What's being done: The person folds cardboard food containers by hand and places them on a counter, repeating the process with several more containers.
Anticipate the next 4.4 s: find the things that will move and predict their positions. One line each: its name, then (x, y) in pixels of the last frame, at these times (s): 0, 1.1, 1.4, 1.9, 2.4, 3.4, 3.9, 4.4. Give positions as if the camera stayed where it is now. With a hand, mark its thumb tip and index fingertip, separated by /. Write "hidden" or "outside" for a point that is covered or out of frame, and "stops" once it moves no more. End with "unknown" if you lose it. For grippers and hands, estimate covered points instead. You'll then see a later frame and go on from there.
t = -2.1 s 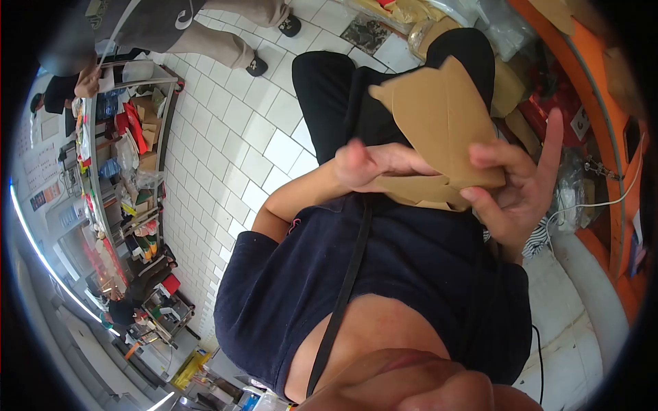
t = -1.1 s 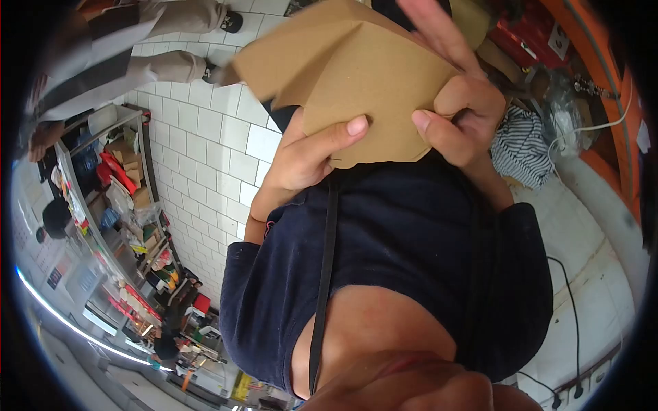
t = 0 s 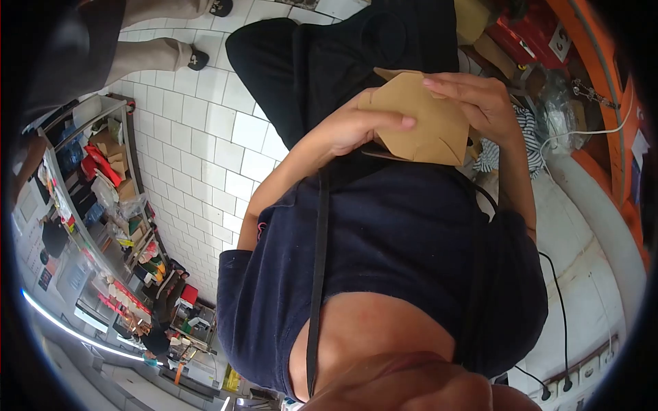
brown cardboard food container: hidden hidden hidden hidden hidden hidden (279, 14) (338, 33)
left hand: (407, 119)/(427, 102) (414, 124)/(437, 94) (420, 142)/(443, 109) unknown
right hand: (451, 94)/(428, 77) (500, 107)/(465, 51) (476, 111)/(459, 42) unknown

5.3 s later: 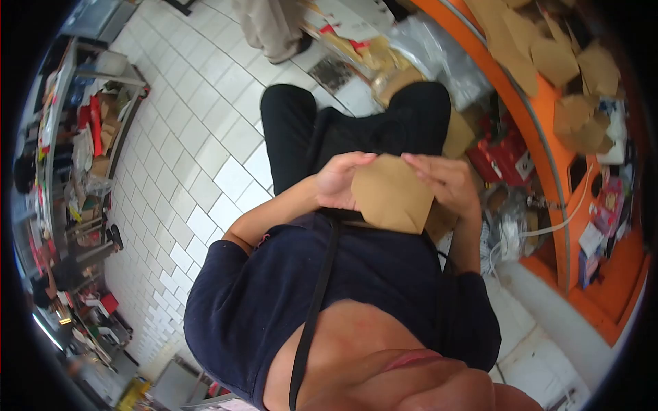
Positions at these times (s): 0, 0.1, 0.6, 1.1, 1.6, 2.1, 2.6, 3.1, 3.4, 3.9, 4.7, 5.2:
brown cardboard food container: (392, 193) (398, 193) (403, 196) (397, 180) (386, 159) (397, 169) (381, 147) (399, 191) (406, 202) (411, 202) (591, 167) (614, 125)
brown cardboard food container: (506, 43) (506, 43) (506, 43) (506, 43) (506, 43) (506, 43) (506, 43) (506, 43) (506, 43) (506, 43) (506, 43) (492, 51)
left hand: (379, 170)/(404, 175) (385, 187)/(407, 181) (400, 192)/(413, 172) (401, 175)/(410, 145) (350, 112)/(386, 107) (404, 183)/(414, 168) (402, 166)/(411, 150) (373, 162)/(409, 172) (406, 192)/(413, 183) (411, 189)/(422, 177) (520, 106)/(551, 86) (469, 85)/(494, 78)
right hand: (420, 170)/(409, 156) (432, 173)/(421, 159) (442, 186)/(432, 171) (452, 233)/(480, 163) (413, 208)/(424, 196) (436, 195)/(448, 205) (406, 184)/(447, 122) (431, 174)/(424, 153) (440, 189)/(434, 175) (450, 203)/(453, 166) (600, 215)/(610, 181) (507, 122)/(517, 105)

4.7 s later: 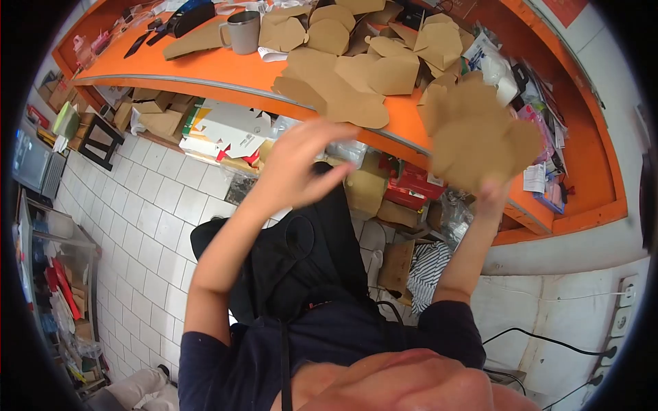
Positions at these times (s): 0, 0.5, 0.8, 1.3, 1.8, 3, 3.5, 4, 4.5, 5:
brown cardboard food container: (475, 134) (478, 75) (478, 75) (478, 75) hidden hidden hidden hidden hidden hidden
brown cardboard food container: (331, 90) (321, 121) (312, 165) (282, 236) (271, 257) (311, 275) (302, 279) (285, 247) (297, 262) (286, 259)
left hand: (345, 161)/(354, 126) (318, 163)/(334, 142) (309, 219)/(317, 188) (283, 259)/(293, 241) (269, 265)/(283, 247) (308, 279)/(316, 258) (306, 288)/(316, 261) (196, 257)/(264, 223) (299, 277)/(306, 257) (302, 282)/(310, 271)
right hand: (495, 171)/(495, 129) (374, 164)/(372, 145) (351, 177)/(355, 168) (308, 264)/(317, 258) (306, 277)/(303, 263) (339, 253)/(325, 253) (335, 264)/(333, 219) (321, 295)/(303, 264) (329, 271)/(343, 272) (288, 294)/(320, 214)

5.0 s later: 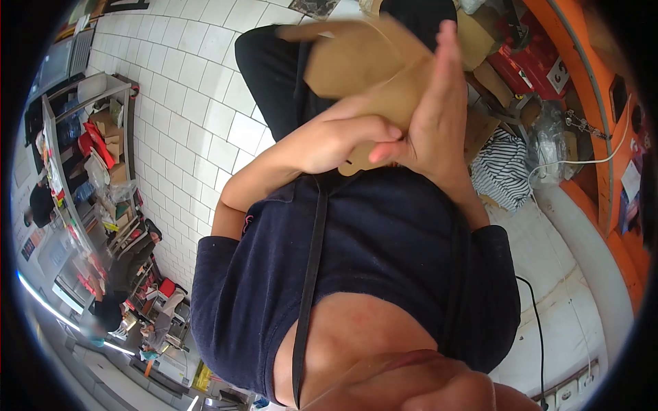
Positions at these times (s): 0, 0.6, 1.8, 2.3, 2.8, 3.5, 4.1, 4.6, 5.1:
brown cardboard food container: (375, 82) (416, 131) (408, 114) (391, 113) (392, 118) (398, 147) (420, 125) (427, 138) (422, 150)
left hand: (391, 129)/(404, 113) (402, 139)/(424, 123) (357, 102)/(387, 78) (379, 149)/(390, 72) (378, 139)/(393, 98) (426, 112)/(427, 96) (402, 152)/(427, 114) (423, 127)/(442, 106) (422, 164)/(447, 131)
right hand: (364, 143)/(470, 33) (453, 111)/(447, 90) (448, 126)/(452, 49) (425, 141)/(421, 56) (426, 138)/(412, 62) (437, 133)/(434, 70) (475, 95)/(473, 74) (486, 137)/(481, 122) (504, 166)/(480, 118)

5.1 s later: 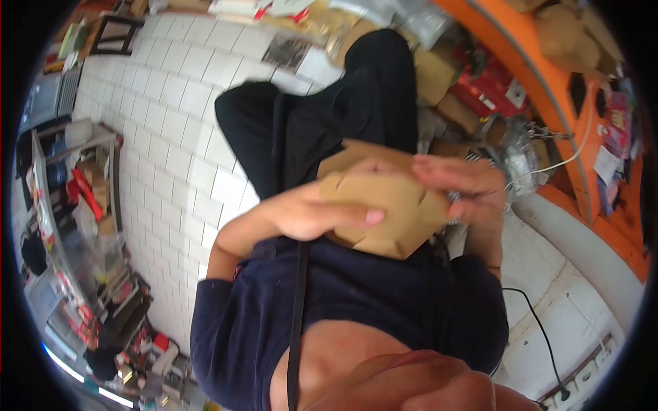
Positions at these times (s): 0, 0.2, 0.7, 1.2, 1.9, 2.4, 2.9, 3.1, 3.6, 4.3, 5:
brown cardboard food container: hidden hidden hidden hidden hidden hidden hidden hidden hidden (578, 61) (616, 89)
brown cardboard food container: (382, 203) (382, 194) (403, 182) (254, 16) (219, 67) (232, 112) (244, 118) (265, 156) (295, 150) (266, 157) (255, 168)
brown cardboard food container: hidden outside outside outside outside (303, 70) (349, 64) (363, 59) (323, 59) (254, 71) (235, 91)
brown cardboard food container: (568, 39) (568, 39) (568, 39) (585, 44) hidden (368, 70) (407, 89) (431, 83) (348, 118) (296, 112) (280, 118)
left hand: (382, 217)/(404, 183) (389, 223)/(413, 188) (406, 204)/(418, 180) (285, 57)/(295, 25) (269, 83)/(272, 45) (281, 91)/(258, 87) (238, 117)/(229, 101) (242, 146)/(218, 79) (315, 108)/(309, 98) (270, 111)/(269, 96) (255, 123)/(255, 112)
right hand: (455, 203)/(431, 167) (408, 213)/(408, 170) (427, 214)/(420, 114) unknown

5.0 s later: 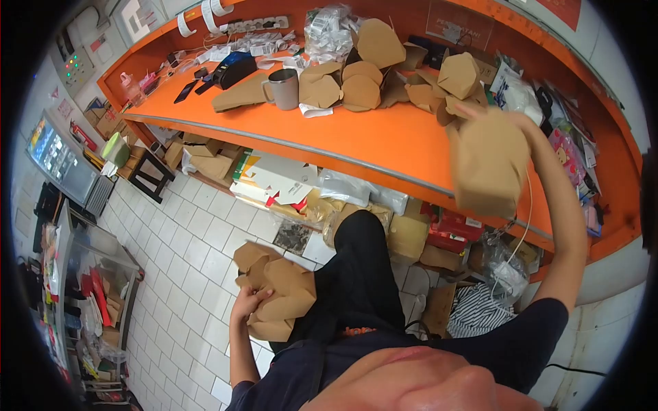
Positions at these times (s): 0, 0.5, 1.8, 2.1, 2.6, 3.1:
brown cardboard food container: (488, 164) (455, 147) (431, 140) stops
brown cardboard food container: (271, 321) (268, 322) (250, 272) (270, 180) (324, 142) (341, 147)
brown cardboard food container: (257, 264) (255, 266) (217, 201) (295, 81) (360, 87) (371, 93)
brown cardboard food container: (289, 287) (286, 293) (269, 232) (322, 144) (378, 133) (394, 138)
brown cardboard food container: (452, 109) (447, 100) (421, 126) (410, 113) (452, 73) (444, 112)
left hand: (272, 288)/(271, 281) (269, 295)/(267, 283) (241, 236)/(238, 227) (289, 127)/(286, 119) (356, 109)/(343, 81) (370, 109)/(352, 89)
right hand: (473, 135)/(461, 107) (461, 108)/(465, 102) (443, 105)/(449, 87) (420, 134)/(426, 93) (456, 93)/(466, 91) (406, 128)/(418, 119)

